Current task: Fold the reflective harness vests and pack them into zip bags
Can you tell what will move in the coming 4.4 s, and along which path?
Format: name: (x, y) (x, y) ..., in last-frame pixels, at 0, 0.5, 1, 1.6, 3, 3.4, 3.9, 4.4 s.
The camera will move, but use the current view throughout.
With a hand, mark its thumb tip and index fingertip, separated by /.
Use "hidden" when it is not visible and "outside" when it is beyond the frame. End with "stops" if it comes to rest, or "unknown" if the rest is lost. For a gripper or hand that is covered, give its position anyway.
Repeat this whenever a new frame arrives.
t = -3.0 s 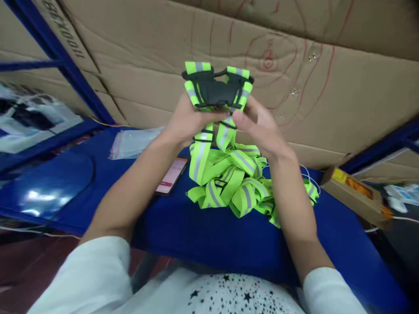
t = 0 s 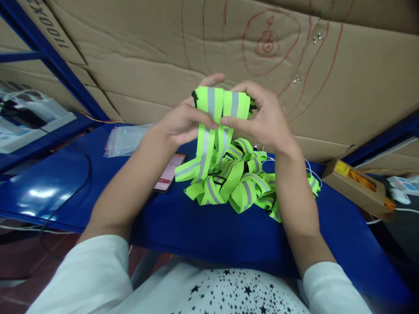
neon green reflective harness vest: (217, 118) (218, 109) (237, 168) (243, 224) (243, 219) (246, 215) (235, 183) (239, 197)
left hand: (221, 126)/(229, 80) (214, 83)/(234, 86) (231, 185)/(238, 140) (248, 225)/(253, 193) (246, 233)/(259, 199) (247, 227)/(256, 196) (235, 182)/(244, 172) (239, 208)/(238, 185)
right hand: (220, 123)/(227, 101) (231, 105)/(227, 101) (236, 194)/(243, 138) (250, 223)/(239, 201) (247, 244)/(241, 241) (265, 249)/(251, 200) (264, 215)/(253, 184) (273, 208)/(255, 190)

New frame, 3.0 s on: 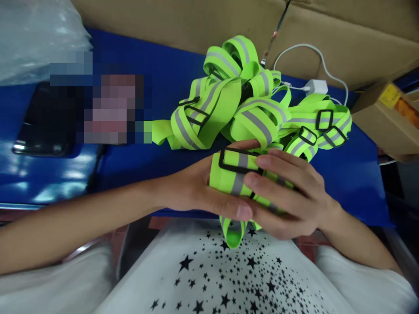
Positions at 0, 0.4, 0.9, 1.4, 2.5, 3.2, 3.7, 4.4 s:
neon green reflective harness vest: (242, 185) (249, 181) (228, 128) (237, 153) (260, 198) (247, 167) (251, 158) (287, 148)
left hand: (250, 217)/(273, 154) (251, 201)/(266, 147) (228, 124)/(248, 102) (238, 175)/(234, 130) (268, 230)/(269, 204) (261, 195)/(261, 166) (254, 196)/(258, 189) (251, 221)/(270, 169)
right hand: (246, 211)/(239, 216) (275, 223)/(262, 161) (281, 182)/(262, 127) (300, 171)/(263, 138) (247, 212)/(253, 172) (242, 178)/(257, 139) (260, 172)/(274, 146) (304, 164)/(290, 137)

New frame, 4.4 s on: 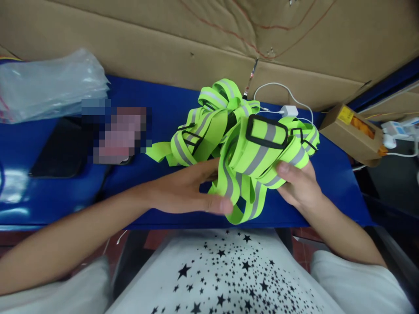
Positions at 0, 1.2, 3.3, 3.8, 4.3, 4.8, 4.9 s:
neon green reflective harness vest: (261, 159) (233, 192) (251, 188) (243, 176) (235, 169) (240, 180) (242, 179)
left hand: (236, 214)/(251, 176) (249, 199)/(252, 168) (244, 204)/(255, 201) (236, 191)/(239, 148) (240, 184)/(238, 148) (247, 202)/(246, 158) (248, 209)/(247, 161)
right hand: (272, 169)/(265, 151) (244, 198)/(240, 147) (283, 199)/(226, 181) (248, 186)/(228, 168) (240, 194)/(236, 156) (242, 201)/(235, 161) (243, 199)/(235, 165)

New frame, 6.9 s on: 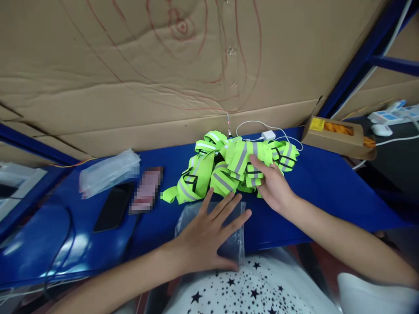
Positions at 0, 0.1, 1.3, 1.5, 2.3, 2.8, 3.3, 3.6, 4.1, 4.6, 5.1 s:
neon green reflective harness vest: (247, 160) (247, 162) (243, 164) (244, 164) (237, 182) (228, 189) (224, 197) (225, 192) (228, 189) (227, 194) (224, 199)
clear plastic zip bag: (211, 231) (209, 231) (212, 233) (213, 228) (190, 194) (189, 199) (201, 208) (192, 207) (191, 201) (185, 208) (190, 243)
left hand: (237, 272)/(251, 213) (238, 269)/(253, 216) (239, 265)/(243, 225) (239, 258)/(235, 223) (225, 205)/(212, 191) (228, 214)/(219, 184) (221, 212)/(212, 181) (214, 211)/(210, 182) (214, 208)/(210, 186) (221, 217)/(209, 188) (215, 221)/(216, 190)
right hand: (251, 158)/(249, 153) (251, 158)/(248, 153) (249, 160)/(245, 155) (249, 159)/(246, 154) (234, 189)/(232, 168) (228, 198)/(227, 179) (231, 206)/(223, 189) (232, 200)/(226, 183) (232, 196)/(230, 178) (227, 201)/(230, 183) (228, 201)/(231, 183)

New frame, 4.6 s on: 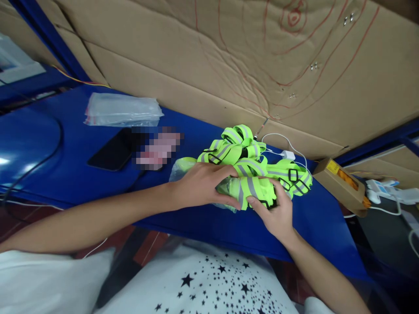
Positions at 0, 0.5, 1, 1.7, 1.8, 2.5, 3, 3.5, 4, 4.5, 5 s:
neon green reflective harness vest: (251, 191) (251, 194) (242, 199) (236, 202) (238, 197) (219, 200) (219, 207) (203, 214) (203, 217) (208, 207) (208, 203)
clear plastic zip bag: (206, 185) (208, 221) (205, 225) (206, 220) (211, 214) (208, 204) (218, 203) (206, 210) (206, 213) (209, 203) (210, 199)
left hand: (242, 209)/(235, 178) (243, 211)/(244, 182) (241, 212)/(243, 178) (245, 217)/(255, 178) (244, 209)/(256, 170) (241, 193)/(249, 173) (238, 196)/(251, 177) (234, 205)/(252, 182) (233, 204)/(236, 198) (237, 184)/(237, 186) (234, 191)/(233, 182)
right hand: (248, 197)/(258, 182) (252, 197)/(260, 183) (251, 188)/(248, 186) (246, 215)/(245, 185) (256, 212)/(257, 184) (245, 215)/(241, 201) (244, 211)/(246, 207) (241, 212)/(230, 210) (240, 228)/(241, 223) (241, 205)/(250, 209) (240, 208)/(242, 204)

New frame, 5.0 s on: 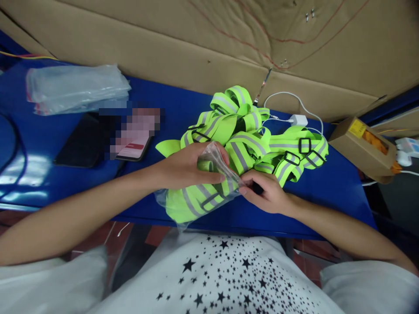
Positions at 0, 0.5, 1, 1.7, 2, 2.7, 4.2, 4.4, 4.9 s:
neon green reflective harness vest: (198, 194) (200, 190) (197, 193) (204, 189) (207, 190) (207, 200) (210, 207) (210, 208) (207, 211)
clear plastic zip bag: (200, 189) (200, 184) (198, 188) (205, 183) (207, 185) (207, 194) (212, 201) (212, 202) (211, 205)
left hand: (228, 178)/(226, 166) (230, 171)/(227, 158) (231, 172)/(229, 160) (228, 167)/(228, 142) (230, 169)/(228, 144) (233, 181)/(236, 160) (233, 199)/(244, 168) (232, 201)/(243, 168) (233, 204)/(244, 171)
right hand: (238, 194)/(241, 189) (240, 188)/(237, 176) (235, 197)/(231, 183) (246, 180)/(252, 173) (244, 181)/(250, 175) (245, 188)/(252, 192) (243, 190)/(254, 195) (240, 190)/(250, 194) (239, 189)/(246, 191)

